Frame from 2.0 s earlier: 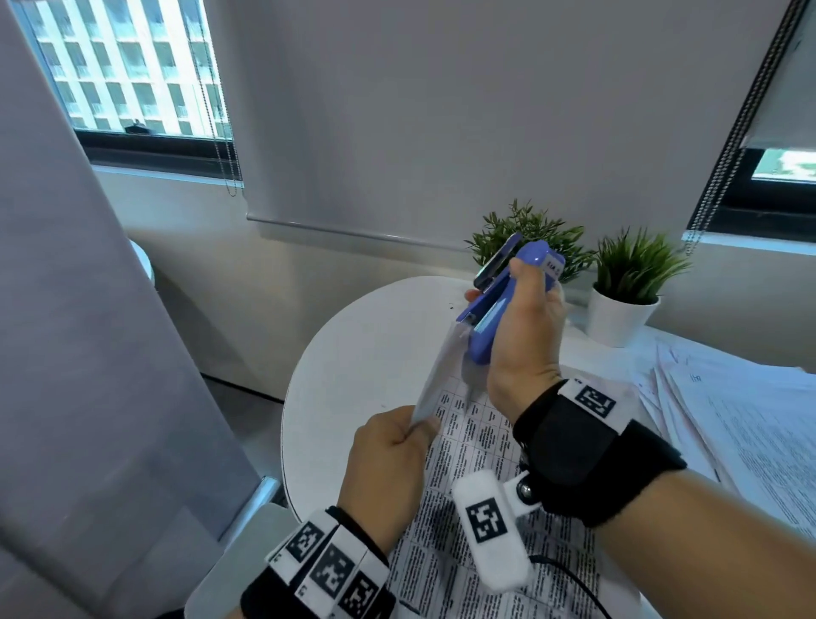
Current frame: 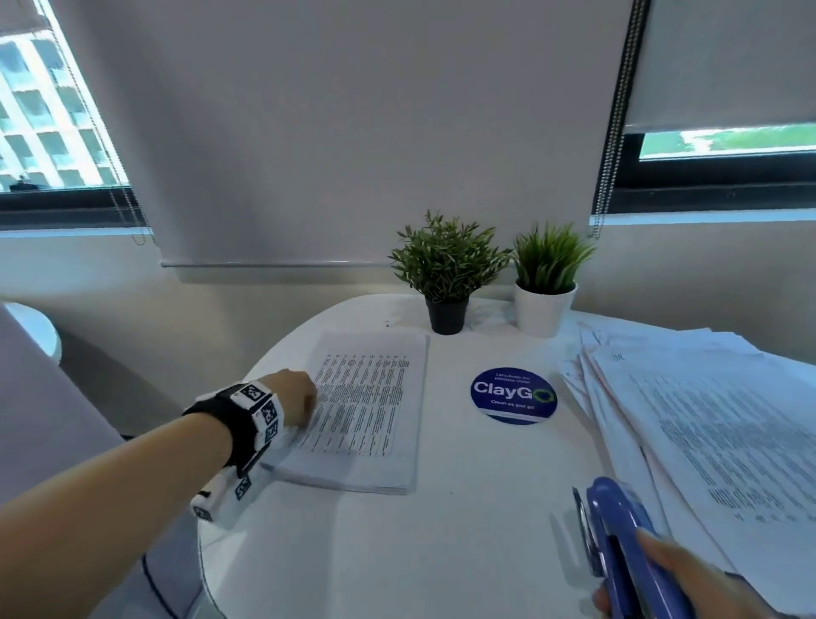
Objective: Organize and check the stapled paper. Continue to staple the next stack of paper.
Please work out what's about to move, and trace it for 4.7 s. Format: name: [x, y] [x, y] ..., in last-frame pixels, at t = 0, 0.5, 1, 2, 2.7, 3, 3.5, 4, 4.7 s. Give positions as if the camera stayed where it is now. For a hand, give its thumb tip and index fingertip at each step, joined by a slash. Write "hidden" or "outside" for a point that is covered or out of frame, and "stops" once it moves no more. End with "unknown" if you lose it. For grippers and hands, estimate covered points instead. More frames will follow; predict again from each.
blue stapler: hidden hidden hidden hidden [500, 497] [458, 489] [451, 489] [446, 491] [443, 490]
paper packet marked HR: [727, 447] [727, 447] hidden hidden [584, 565] [592, 567] [604, 559] [606, 555] [595, 542]

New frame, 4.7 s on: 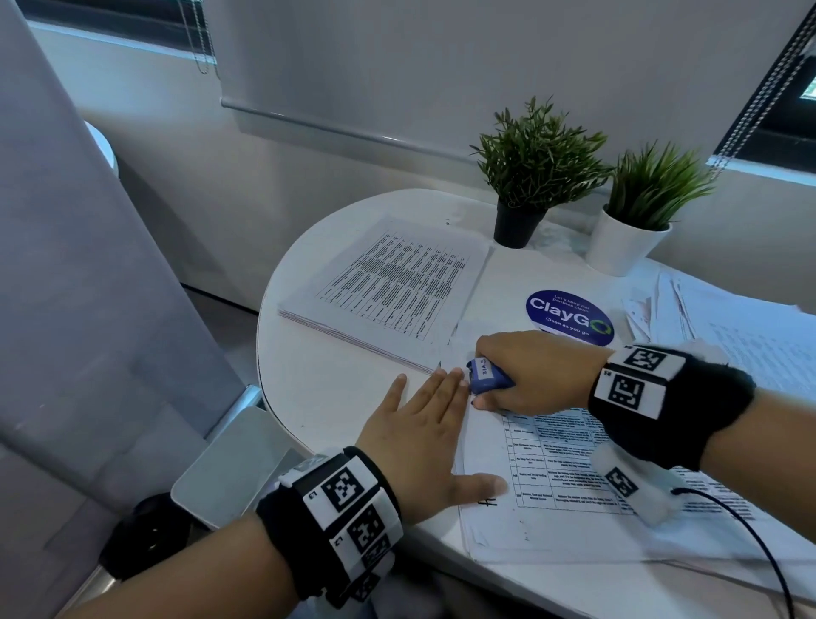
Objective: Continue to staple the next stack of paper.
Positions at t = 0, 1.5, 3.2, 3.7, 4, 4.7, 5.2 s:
blue stapler: [492, 376] [514, 383] hidden hidden hidden [506, 449] [503, 493]
paper packet marked HR: [618, 459] [626, 469] [515, 425] [515, 425] [515, 425] [626, 433] [627, 435]
left hand: [504, 484]/[466, 378] [493, 446]/[476, 410] unknown

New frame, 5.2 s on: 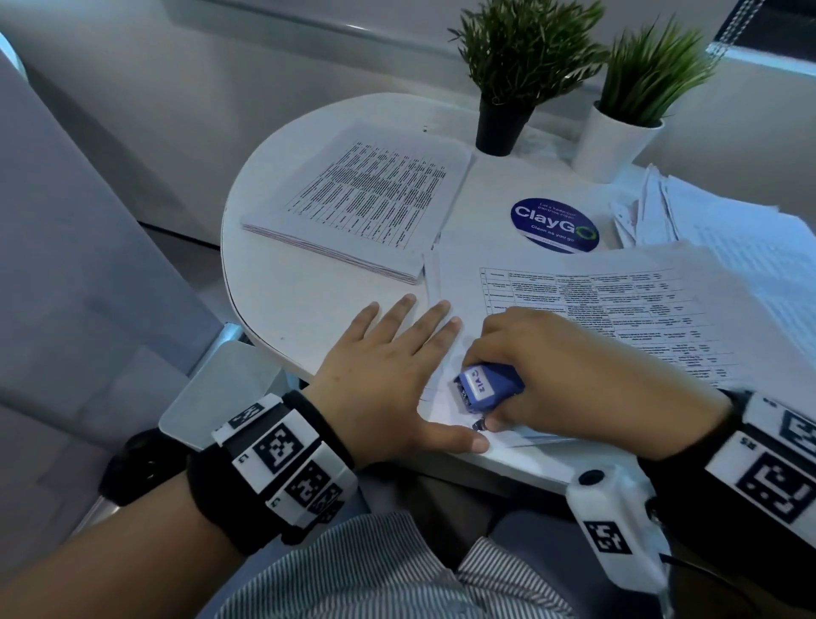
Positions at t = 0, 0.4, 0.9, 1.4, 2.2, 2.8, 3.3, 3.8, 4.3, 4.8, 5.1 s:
blue stapler: [492, 387] [485, 390] [504, 353] [494, 357] [483, 369] [523, 364] [533, 363] [530, 356] [541, 366] [514, 318] [472, 280]
paper packet marked HR: [606, 338] [611, 340] [628, 322] [625, 312] [623, 305] [628, 322] [634, 333] [644, 346] [639, 351] [627, 351] [627, 351]
left hand: [487, 448]/[461, 313] [494, 447]/[461, 315] [507, 400]/[483, 305] [505, 399]/[490, 309] [503, 400]/[494, 314] [506, 400]/[492, 332] [511, 393]/[496, 329] [497, 376]/[482, 323] [491, 372]/[476, 311] [471, 344]/[465, 307] [432, 304]/[447, 323]
right hand: [480, 428]/[471, 385] [468, 423]/[465, 385] [480, 386]/[482, 354] [480, 384]/[484, 342] [474, 382]/[459, 351] [476, 377]/[497, 369] [476, 373]/[496, 368] [476, 367]/[499, 372] [477, 371]/[504, 380] [461, 321]/[494, 311] [439, 290]/[472, 268]

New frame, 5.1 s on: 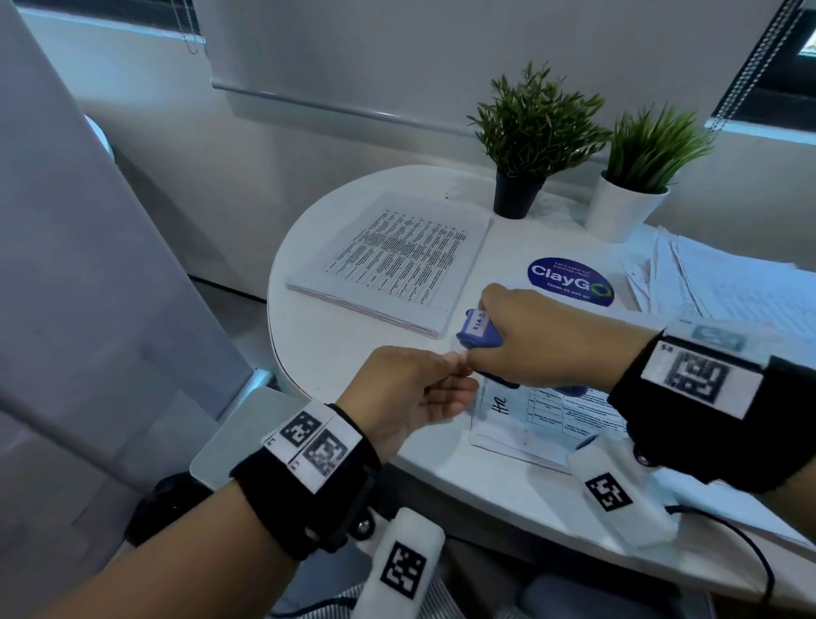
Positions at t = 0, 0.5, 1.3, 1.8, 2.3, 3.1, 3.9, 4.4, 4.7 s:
blue stapler: [491, 338] [489, 350] hidden hidden hidden [502, 346] [488, 347] [481, 347] [482, 358]
paper packet marked HR: [631, 415] [631, 415] [631, 415] [631, 415] [631, 415] [632, 378] [610, 379] [601, 370] [599, 367]
left hand: [455, 359]/[468, 377] [445, 362]/[445, 381] unknown
right hand: [461, 347]/[491, 328] [470, 366]/[492, 341] unknown

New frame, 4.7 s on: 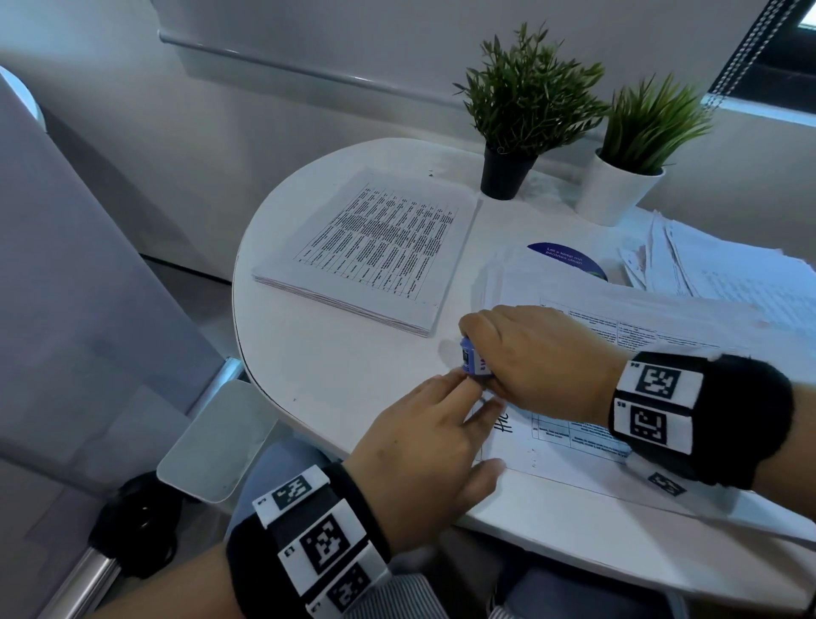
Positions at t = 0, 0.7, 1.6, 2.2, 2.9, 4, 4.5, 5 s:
blue stapler: [477, 359] [482, 339] [506, 347] [484, 341] [482, 362] [445, 319] [445, 314] hidden
paper packet marked HR: [631, 389] [639, 402] [630, 414] [631, 411] [636, 398] [622, 413] stops
left hand: [498, 464]/[490, 403] [496, 465]/[488, 406] [495, 463]/[489, 402] [495, 465]/[487, 406] [501, 463]/[489, 401] [420, 338]/[445, 341] [410, 346]/[423, 347] unknown
right hand: [473, 366]/[484, 347] [466, 359]/[479, 334] [459, 359]/[483, 346] [460, 359]/[475, 330] [464, 364]/[476, 347] [422, 343]/[443, 303] [429, 343]/[448, 301] unknown

